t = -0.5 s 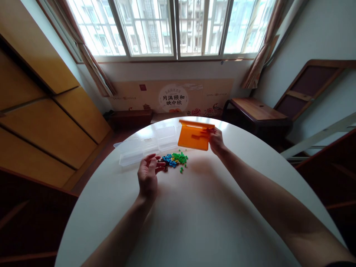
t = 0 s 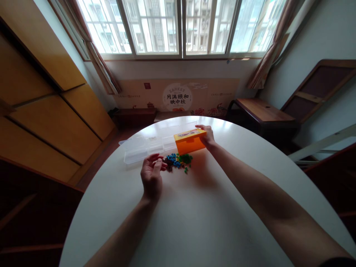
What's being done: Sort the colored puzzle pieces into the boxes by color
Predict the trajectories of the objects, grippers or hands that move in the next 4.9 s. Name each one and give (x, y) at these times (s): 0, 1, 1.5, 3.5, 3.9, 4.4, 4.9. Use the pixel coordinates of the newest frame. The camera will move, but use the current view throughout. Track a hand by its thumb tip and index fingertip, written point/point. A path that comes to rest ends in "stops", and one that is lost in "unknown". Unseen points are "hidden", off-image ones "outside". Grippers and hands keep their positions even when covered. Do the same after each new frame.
orange hinged plastic box: (190, 141) (186, 148) (181, 142) hidden hidden (180, 141) (180, 141)
left hand: (161, 159)/(159, 155) (158, 164)/(154, 160) (155, 167)/(151, 163) unknown
right hand: (198, 131)/(195, 127) (196, 161)/(196, 146) (190, 149)/(190, 139) unknown

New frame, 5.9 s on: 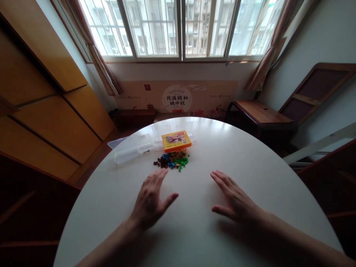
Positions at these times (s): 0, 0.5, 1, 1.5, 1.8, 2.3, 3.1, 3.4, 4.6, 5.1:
orange hinged plastic box: (176, 141) (176, 141) (176, 141) (176, 141) (176, 141) (176, 141) (176, 141) (176, 141) (232, 142) (237, 143)
pile of colored puzzle pieces: (173, 161) (174, 160) (183, 179) (182, 179) (183, 181) (182, 178) (187, 178) (184, 181) stops
clear plastic box: (188, 136) (188, 136) (188, 136) (188, 136) (188, 136) (188, 136) (188, 136) (188, 136) (188, 136) (180, 132)
left hand: (175, 194)/(168, 167) (178, 170)/(169, 151) (187, 187)/(185, 163) (184, 161)/(180, 153) (182, 174)/(183, 160) (183, 158)/(178, 148) (188, 187)/(192, 168) (153, 155)/(152, 150) (143, 152)/(140, 147) (141, 154)/(139, 149)
right hand: (211, 208)/(209, 174) (175, 166)/(178, 152) (186, 191)/(180, 167) (179, 168)/(176, 152) (189, 188)/(180, 165) (179, 157)/(179, 148) (186, 188)/(185, 166) (188, 157)/(185, 138) (235, 149)/(231, 138) (161, 150)/(163, 142)

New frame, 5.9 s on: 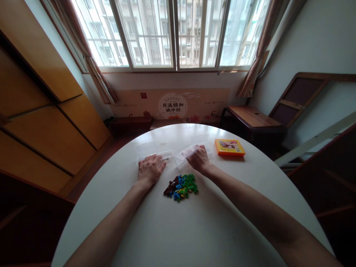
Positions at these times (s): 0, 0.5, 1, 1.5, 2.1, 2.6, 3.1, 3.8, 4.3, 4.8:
orange hinged plastic box: (230, 148) (230, 148) (230, 148) (230, 148) (234, 149) (232, 144) (228, 151) (227, 156) stops
clear plastic box: (145, 155) (144, 154) (151, 155) (154, 156) (155, 162) stops
small clear plastic box: (164, 152) (163, 153) (170, 155) (173, 157) stops
clear plastic box: (203, 147) (203, 146) (205, 148) (209, 153) stops
left hand: (164, 163)/(162, 158) (163, 162)/(161, 160) (167, 165)/(166, 160) (171, 164)/(170, 158) (171, 162)/(171, 156) (170, 162)/(171, 157) (167, 161)/(168, 158) (171, 195)/(176, 191) (163, 193)/(165, 191) (169, 186)/(169, 188)
right hand: (184, 153)/(187, 156) (185, 155)/(189, 154) (198, 160)/(194, 151) (212, 151)/(210, 140) (238, 155)/(228, 141) (238, 126)/(244, 121) (227, 150)/(227, 144) (197, 188)/(189, 182) (198, 187)/(192, 185) (193, 188)/(191, 188)

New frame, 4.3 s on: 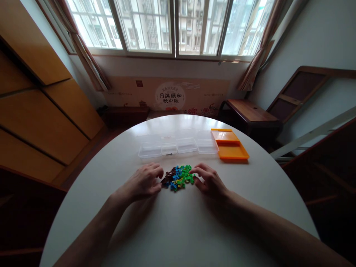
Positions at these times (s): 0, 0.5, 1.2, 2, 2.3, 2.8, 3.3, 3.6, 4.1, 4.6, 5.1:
brown puzzle piece: hidden (166, 175) (183, 182) (184, 179) (194, 165) (225, 150) (225, 154) stops
brown puzzle piece: hidden hidden hidden hidden hidden hidden hidden hidden hidden (184, 176) (190, 171)
left hand: (157, 183)/(160, 181) (164, 176)/(164, 178) (181, 184)/(184, 183) (182, 183)/(185, 183) (181, 183)/(181, 179) (177, 179)/(178, 176) (162, 172)/(169, 171) (162, 180)/(167, 177) (169, 180)/(171, 178) (184, 176)/(183, 176) (181, 172)/(180, 178)
right hand: (195, 177)/(189, 175) (190, 179)/(187, 178) (187, 182)/(186, 184) (193, 185)/(184, 183) (200, 170)/(196, 168) (228, 150)/(227, 150) (226, 149)/(226, 149) (212, 155)/(213, 157) (200, 170)/(200, 172) (191, 182)/(189, 177) (191, 172)/(190, 171)

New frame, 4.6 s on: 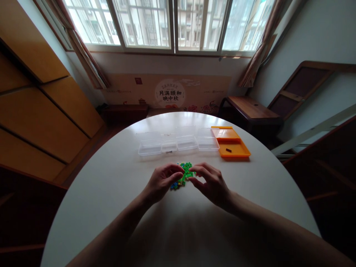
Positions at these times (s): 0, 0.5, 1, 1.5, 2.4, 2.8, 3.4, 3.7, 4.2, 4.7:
brown puzzle piece: (183, 173) (190, 168) (226, 145) (225, 145) stops
brown puzzle piece: hidden hidden hidden hidden (181, 173) (186, 176) (226, 145) (227, 146) hidden hidden
left hand: (184, 173)/(183, 173) (181, 169)/(179, 175) (166, 164)/(166, 167) (160, 169)/(166, 169) (181, 172)/(181, 175) (187, 177)/(186, 181) (170, 164)/(170, 166) (162, 164)/(166, 163) (165, 171)/(167, 170) (174, 167)/(176, 168)
right hand: (190, 179)/(189, 174) (191, 169)/(189, 168) (227, 144)/(226, 144) (218, 147)/(217, 147) (190, 176)/(188, 172) (189, 179)/(187, 180) (226, 144)/(227, 144) (227, 144)/(228, 144) (221, 147)/(221, 147) (203, 162)/(201, 162)

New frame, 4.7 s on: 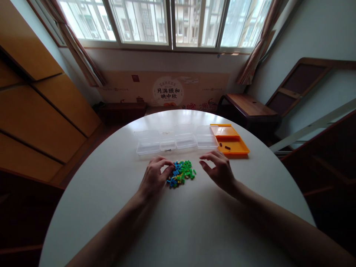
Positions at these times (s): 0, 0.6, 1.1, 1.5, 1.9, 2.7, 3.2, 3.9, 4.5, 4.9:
brown puzzle piece: (172, 165) (189, 172) (221, 144) (227, 144) hidden hidden hidden hidden hidden hidden
brown puzzle piece: hidden hidden hidden hidden hidden (181, 168) (190, 174) (226, 142) hidden hidden
left hand: (173, 166)/(174, 167) (190, 171)/(190, 175) (175, 166)/(176, 166) (168, 164)/(169, 163) (165, 168)/(171, 164) (181, 169)/(181, 167) (187, 175)/(189, 176) (178, 170)/(179, 170) (163, 167)/(169, 165) (168, 168)/(172, 168)
right hand: (202, 161)/(200, 161) (192, 175)/(191, 176) (222, 144)/(222, 145) (227, 142)/(227, 143) (220, 146)/(219, 146) (197, 166)/(195, 162) (191, 176)/(188, 177) (225, 142)/(225, 142) (223, 144)/(222, 143) (220, 147)/(218, 147)

